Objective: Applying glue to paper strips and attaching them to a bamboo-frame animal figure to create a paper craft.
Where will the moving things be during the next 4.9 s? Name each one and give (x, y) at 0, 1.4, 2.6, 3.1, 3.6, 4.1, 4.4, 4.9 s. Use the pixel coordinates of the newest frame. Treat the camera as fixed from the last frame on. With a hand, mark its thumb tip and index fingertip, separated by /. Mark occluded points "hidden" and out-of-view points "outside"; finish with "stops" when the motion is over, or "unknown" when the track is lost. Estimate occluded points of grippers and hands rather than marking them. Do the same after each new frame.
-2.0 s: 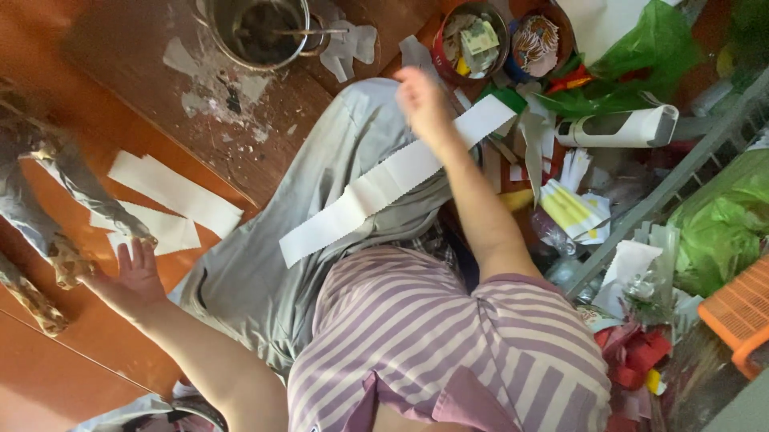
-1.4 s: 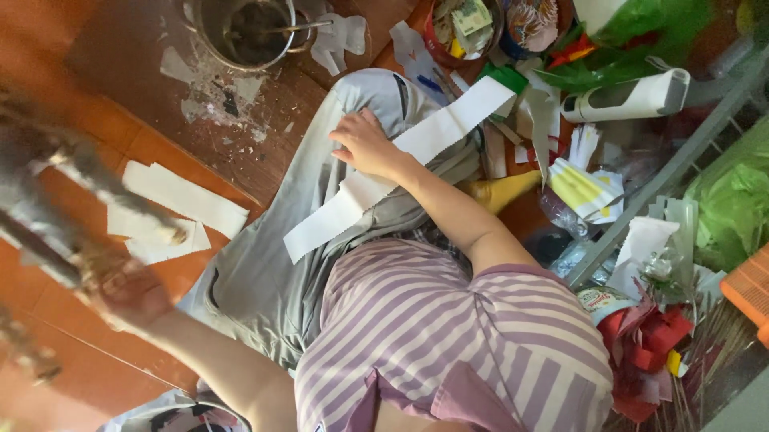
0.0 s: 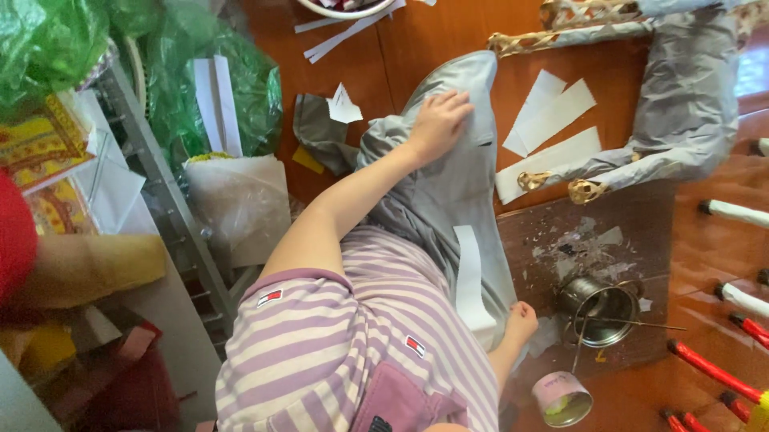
paper-covered bamboo animal figure: (685, 96) (685, 96) (608, 156) (588, 180) (588, 180) (594, 176) (594, 174) (585, 173)
black paper piece: hidden hidden (490, 214) (495, 189) (527, 170) (533, 165) (537, 174) (524, 191)
left hand: (461, 115)/(469, 103) outside (544, 165)/(540, 171) (504, 172)/(504, 170) (510, 151)/(515, 166) (531, 184)/(529, 170) (550, 175)/(549, 156) (553, 196)/(553, 168)
right hand: (521, 302)/(522, 300) (507, 242)/(510, 236) (489, 242)/(484, 233) (504, 218)/(496, 205) (504, 214)/(532, 207) (545, 192)/(543, 196) (551, 185)/(551, 188) (550, 194)/(547, 193)

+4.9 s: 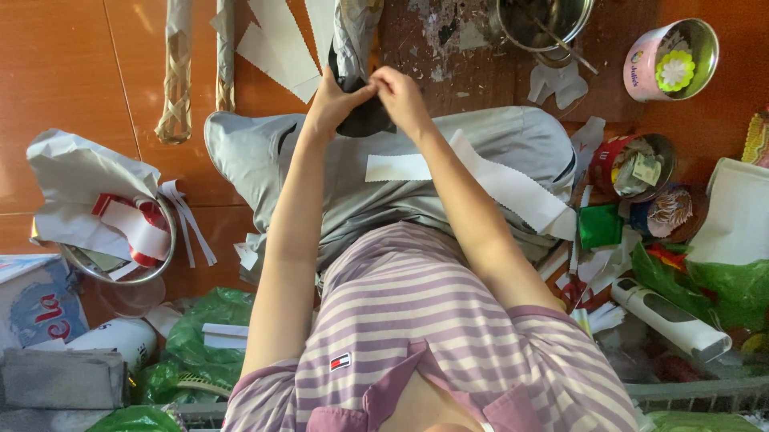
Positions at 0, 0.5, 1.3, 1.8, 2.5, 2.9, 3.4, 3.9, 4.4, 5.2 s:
paper-covered bamboo animal figure: (354, 34) (356, 35) (356, 47) (349, 53) outside outside outside (362, 1) (354, 19) (353, 32)
long white serrated paper strip: (493, 180) (493, 180) (493, 180) (493, 180) (513, 20) (506, 95) (483, 23) (448, 130) (431, 129) (438, 118)
black paper piece: (363, 114) (363, 121) (355, 127) (350, 117) (353, 124) (349, 120) (348, 119) (352, 123) (350, 128) (352, 131)
left hand: (373, 84)/(347, 65) (373, 95)/(349, 59) (368, 86)/(364, 77) (355, 76)/(361, 80) (356, 82)/(359, 96) (351, 78)/(355, 94) (349, 75)/(357, 97) (311, 70)/(333, 66) (326, 102)/(335, 111) (327, 110)/(333, 116)
right hand: (373, 83)/(371, 86) (377, 116)/(379, 117) (363, 95)/(357, 88) (359, 112)/(372, 78) (526, 15)/(523, 3) outside (483, 5)/outside (353, 112)/(332, 92) (364, 124)/(351, 100) (383, 108)/(380, 108)

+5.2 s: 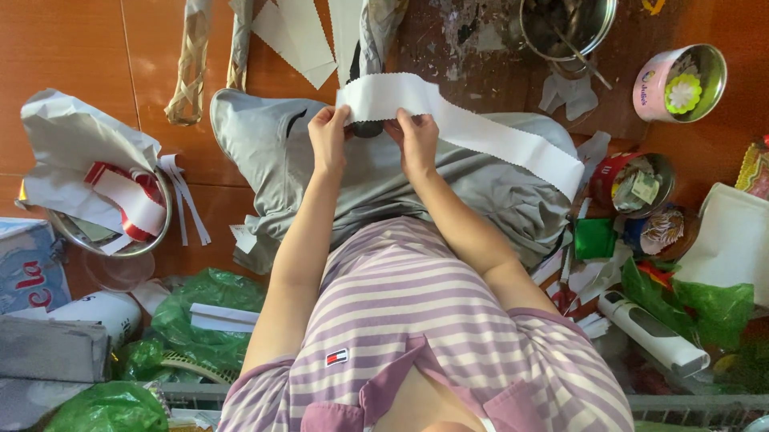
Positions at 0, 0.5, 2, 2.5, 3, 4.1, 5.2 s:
paper-covered bamboo animal figure: (379, 26) (380, 30) outside outside outside outside outside
long white serrated paper strip: (463, 126) (467, 118) (285, 87) (388, 38) (402, 79) (434, 105) (424, 63)
black paper piece: (367, 127) (378, 124) (379, 144) hidden hidden (370, 144) (361, 144)
left hand: (343, 103)/(348, 110) (373, 95)/(354, 76) (292, 50)/(247, 14) (408, 89)/(407, 41) (382, 100)/(358, 74) (376, 100)/(338, 59) (389, 86)/(358, 48)
right hand: (400, 108)/(397, 107) (399, 104)/(396, 103) (367, 100)/(368, 95) (383, 85)/(368, 75) (419, 80)/(423, 66) (360, 74)/(351, 71) (421, 66)/(423, 66)

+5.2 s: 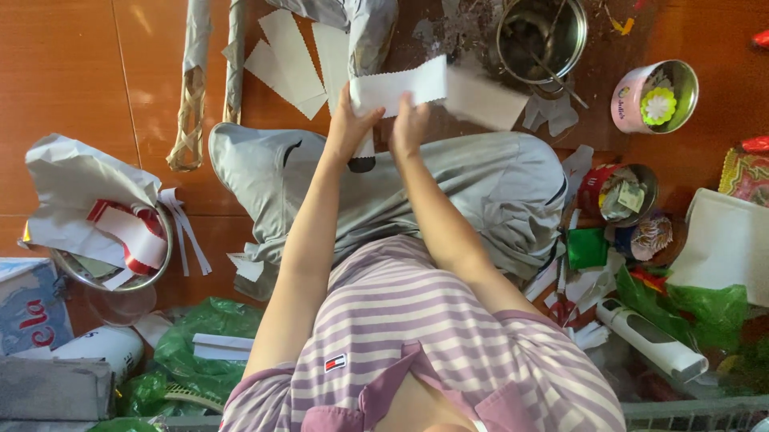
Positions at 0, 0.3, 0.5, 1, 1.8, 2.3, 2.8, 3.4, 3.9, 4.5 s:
paper-covered bamboo animal figure: (361, 22) (362, 27) (367, 25) (354, 17) outside (317, 1) (318, 5) outside outside outside
long white serrated paper strip: (415, 86) (445, 97) (431, 90) (408, 85) (445, 59) (406, 87) (396, 87) (338, 58) (386, 45) (367, 73)
black paper piece: (362, 163) (363, 166) (367, 167) (366, 170) (370, 172) (364, 178) (363, 180) (362, 190) stops
left hand: (384, 109)/(355, 77) (385, 112)/(351, 79) (386, 117)/(352, 83) (387, 128)/(357, 86) (414, 89)/(421, 33) (380, 105)/(376, 88) (383, 107)/(352, 76) (383, 115)/(369, 66) (380, 121)/(383, 82) (376, 124)/(350, 92)
right hand: (413, 90)/(415, 90) (516, 102)/(549, 98) (413, 105)/(415, 92) (356, 88)/(356, 90) (387, 86)/(388, 81) (443, 75)/(438, 72) (409, 89)/(401, 82) (377, 62)/(349, 65) (400, 52)/(390, 49) (394, 47)/(409, 46)

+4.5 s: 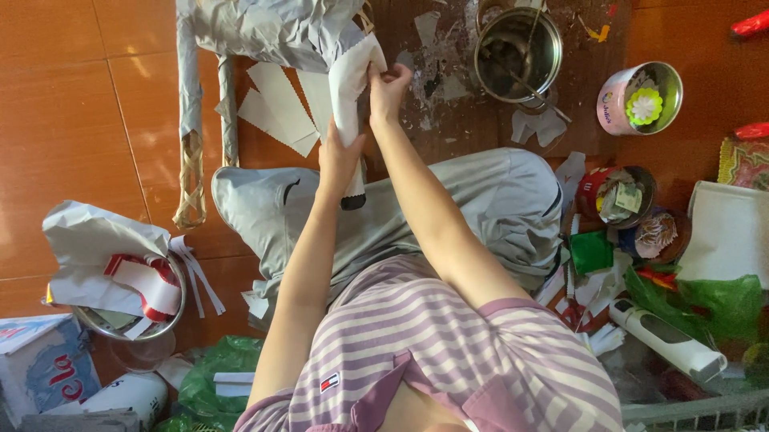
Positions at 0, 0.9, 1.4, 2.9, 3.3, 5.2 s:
paper-covered bamboo animal figure: (276, 30) (276, 35) (274, 32) outside outside hidden
long white serrated paper strip: (348, 90) (345, 97) (346, 104) outside outside hidden
black paper piece: (352, 202) (354, 199) (354, 188) outside outside hidden
left hand: (364, 137)/(335, 111) (367, 135)/(338, 110) (363, 153)/(366, 146) (307, 201)/(308, 202) (337, 209)/(334, 208) (313, 206)/(321, 202)
right hand: (374, 63)/(389, 60) (357, 48)/(375, 34) (367, 23)/(400, 15) (476, 147)/(468, 144) (657, 199)/(657, 195) unknown

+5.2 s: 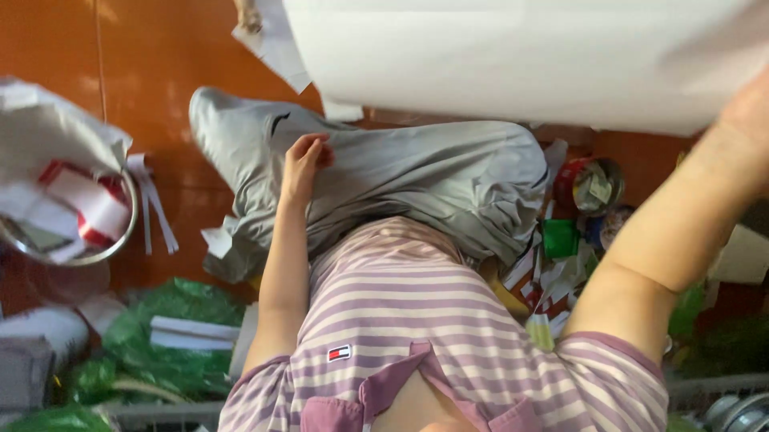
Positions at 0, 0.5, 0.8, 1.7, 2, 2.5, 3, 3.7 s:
stack of large white paper sheets: hidden (352, 107) (362, 119) (365, 134) (366, 136) (363, 139) (365, 138) (356, 116)
left hand: (317, 139)/(325, 137) (303, 130)/(330, 131) (324, 136)/(329, 130) (325, 133)/(326, 125) (326, 132)/(324, 122) (325, 131)/(327, 124) (324, 129)/(327, 123) (328, 148)/(320, 124)

